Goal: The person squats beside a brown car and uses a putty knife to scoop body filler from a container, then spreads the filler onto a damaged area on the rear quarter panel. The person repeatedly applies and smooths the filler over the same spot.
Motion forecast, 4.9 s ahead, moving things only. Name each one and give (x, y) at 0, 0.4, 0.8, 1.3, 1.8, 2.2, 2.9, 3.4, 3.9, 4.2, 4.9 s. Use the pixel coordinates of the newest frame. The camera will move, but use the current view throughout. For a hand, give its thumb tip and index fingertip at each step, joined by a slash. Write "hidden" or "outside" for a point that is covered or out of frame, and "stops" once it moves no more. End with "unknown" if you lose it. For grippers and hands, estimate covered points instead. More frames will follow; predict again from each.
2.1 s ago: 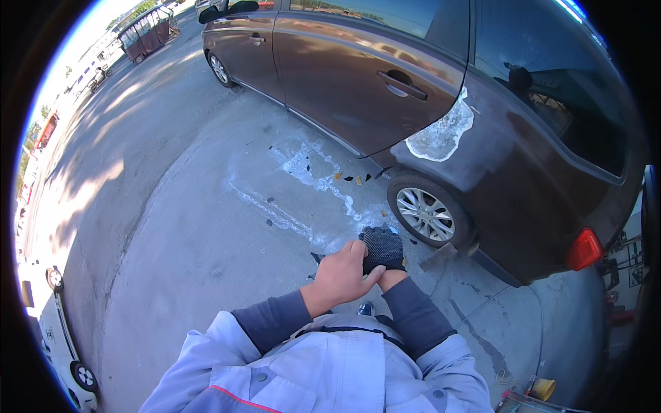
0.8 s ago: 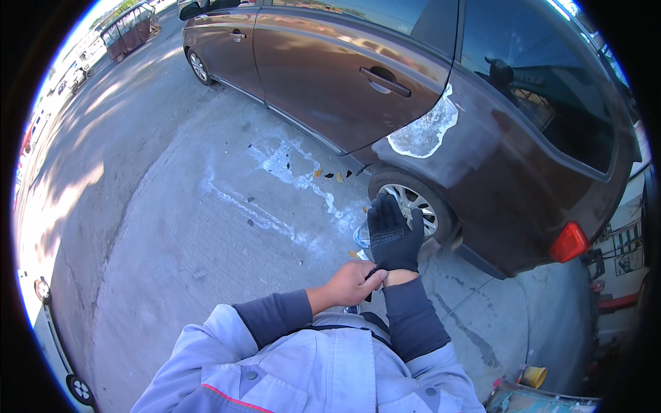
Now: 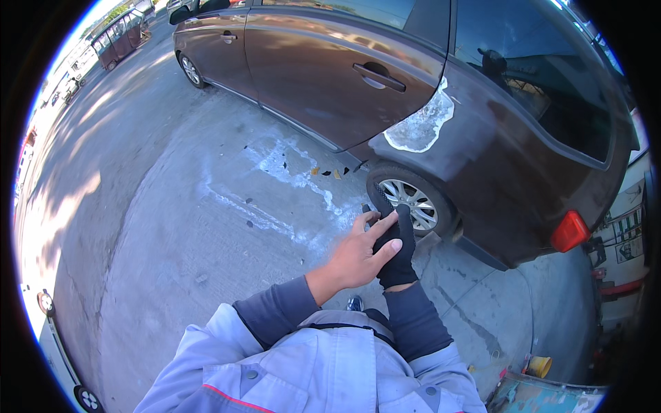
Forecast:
left hand: (397, 245)/(390, 216) (399, 266)/(407, 251) (347, 251)/(349, 241) (344, 245)/(352, 247) (403, 268)/(413, 274) (365, 248)/(367, 247) (391, 254)/(391, 262) (402, 276)/(393, 285) (392, 283)/(386, 277) (403, 282)/(402, 278) (391, 251)/(394, 251)
right hand: (403, 214)/(382, 201) (375, 248)/(361, 228) (356, 256)/(377, 216) (364, 286)/(367, 264) (404, 292)/(395, 260) (401, 267)/(399, 246) (399, 274)/(400, 259) (394, 292)/(390, 287) (399, 282)/(396, 283) (400, 280)/(398, 277) (402, 279)/(402, 273)

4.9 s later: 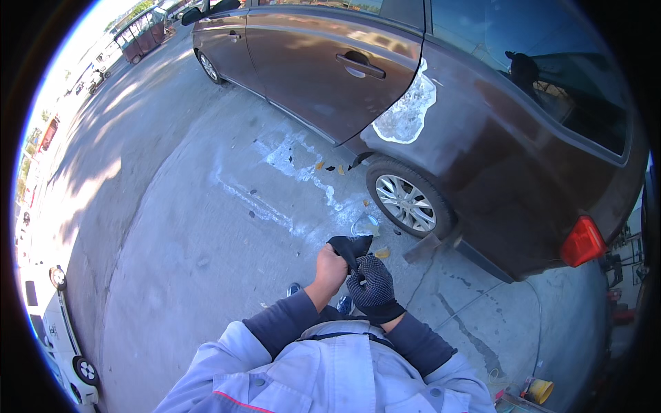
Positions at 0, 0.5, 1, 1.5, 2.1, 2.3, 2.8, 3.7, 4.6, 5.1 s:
left hand: (351, 244)/(357, 245) (350, 229)/(359, 228) (324, 214)/(347, 211) (351, 220)/(356, 208) (354, 218)/(364, 204) (360, 236)/(361, 228) (351, 257)/(350, 246) (354, 280)/(356, 273) (360, 230)/(343, 212) (324, 175)/(348, 171)
right hand: (354, 274)/(355, 268) (346, 278)/(350, 280) (333, 268)/(340, 266) (322, 280)/(329, 277) (335, 267)/(345, 266) (351, 248)/(363, 241) (350, 258)/(355, 253) (331, 276)/(329, 259) (328, 280)/(337, 281) (326, 252)/(325, 251)

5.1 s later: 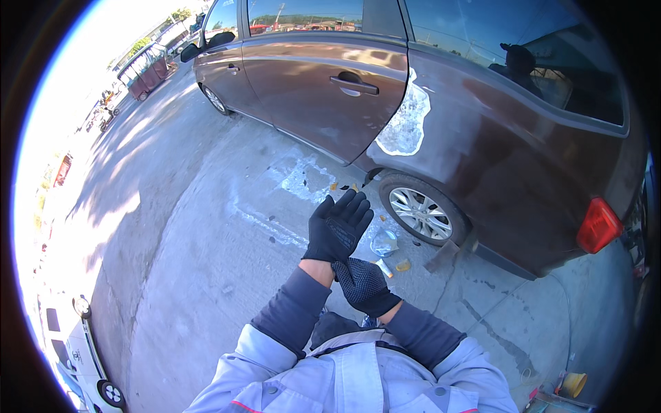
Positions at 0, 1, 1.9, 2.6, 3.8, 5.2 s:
wide metal scraper: hidden hidden hidden (387, 247) (387, 247) (363, 217)
narrower putty knife with black handle: hidden hidden hidden (381, 237) (381, 237) (370, 217)
left hand: (328, 198)/(351, 192) (355, 273)/(378, 221) (416, 106)/(421, 81) (368, 160)/(371, 146) (363, 218)/(363, 223) (364, 219)/(366, 220)
right hand: (336, 271)/(336, 270) (326, 243)/(327, 218) (356, 249)/(359, 256) (382, 255)/(384, 255) (405, 254)/(405, 259) (375, 245)/(398, 235)

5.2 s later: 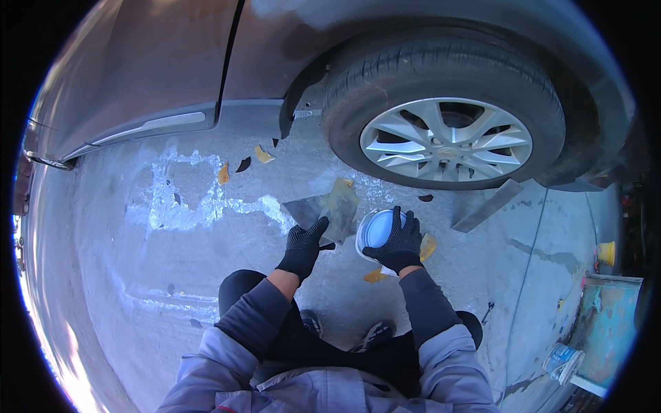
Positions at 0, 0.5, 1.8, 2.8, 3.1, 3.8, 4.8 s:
round blue can lid: (381, 230) (379, 230) (384, 242) (383, 245) (384, 246) (389, 238) (380, 235)
wide metal scraper: (315, 212) (318, 206) (349, 227) (351, 222) (351, 222) (347, 218) (325, 207)
narrower putty knife with black handle: (339, 209) (342, 203) (361, 220) (359, 216) (360, 217) (357, 215) (342, 196)
left hand: (327, 220)/(327, 215) (332, 213)/(335, 209) (369, 250)/(368, 235) (352, 233)/(361, 226) (365, 235)/(363, 226) (342, 230)/(354, 225) (340, 226)/(327, 206)
right hand: (369, 248)/(400, 207) (370, 249)/(397, 210) (378, 230)/(399, 210) (383, 209)/(403, 207) (385, 209)/(402, 208) (395, 227)/(408, 216) (373, 257)/(383, 209)

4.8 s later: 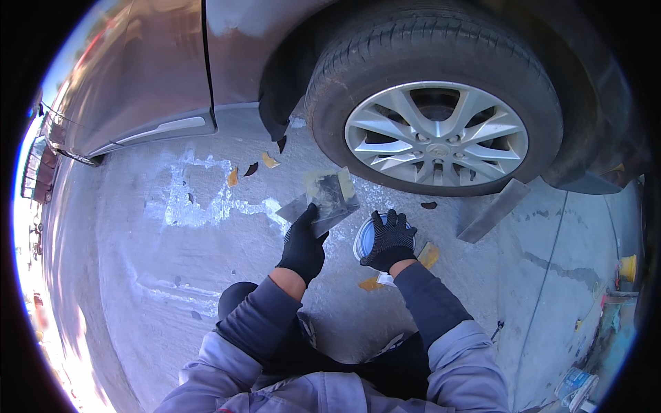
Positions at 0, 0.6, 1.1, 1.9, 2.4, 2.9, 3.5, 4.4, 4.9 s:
round blue can lid: (372, 239) (371, 238) (368, 235) (365, 243) (368, 249) (370, 241) (301, 247) (295, 258) (295, 258)
wide metal scraper: (315, 208) (301, 194) (304, 190) (316, 190) (325, 188) (335, 179) (297, 179) (325, 196) (326, 192)
narrower putty knife with black handle: (326, 195) (309, 178) (312, 174) (325, 173) (331, 172) (341, 167) (301, 163) (358, 187) (421, 204)
left hand: (326, 225)/(316, 206) (295, 191)/(300, 188) (295, 187)/(303, 187) (319, 201)/(320, 189) (318, 187)/(332, 188) (327, 179)/(344, 183) (288, 179)/(303, 180) (330, 222)/(342, 206) (321, 199)/(321, 201)
right hand: (365, 261)/(378, 213) (361, 246)/(385, 211) (362, 248)/(387, 213) (366, 246)/(395, 211) (370, 236)/(403, 204) (378, 254)/(400, 208) (316, 264)/(325, 219) (371, 209)/(366, 211) (413, 215)/(416, 205)

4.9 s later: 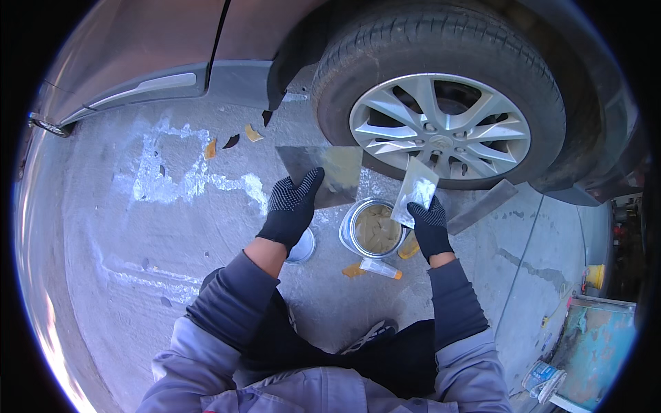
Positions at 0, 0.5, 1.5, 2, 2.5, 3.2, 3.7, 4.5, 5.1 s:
wide metal scraper: (325, 171) (331, 172) (355, 291) (360, 288) (361, 284) (347, 196) (390, 207) (383, 188) (386, 196)
narrower putty knife with black handle: (416, 193) (388, 220) hidden hidden (376, 233) (439, 228) (467, 234) (425, 232) (433, 223)
left hand: (321, 178)/(317, 180) (321, 185)/(319, 179) (344, 284)/(342, 278) (353, 278)/(350, 272) (345, 278)/(342, 274) (334, 199)/(336, 190) (380, 214)/(381, 202) (371, 197)/(375, 180) (365, 192)/(372, 176)
right hand: (408, 203)/(411, 193) (400, 231)/(403, 223) (368, 226)/(366, 220) (365, 235)/(367, 233) (380, 231)/(378, 227) (460, 234)/(455, 223) (493, 246)/(494, 233) (449, 259)/(446, 250) (453, 249)/(451, 238)

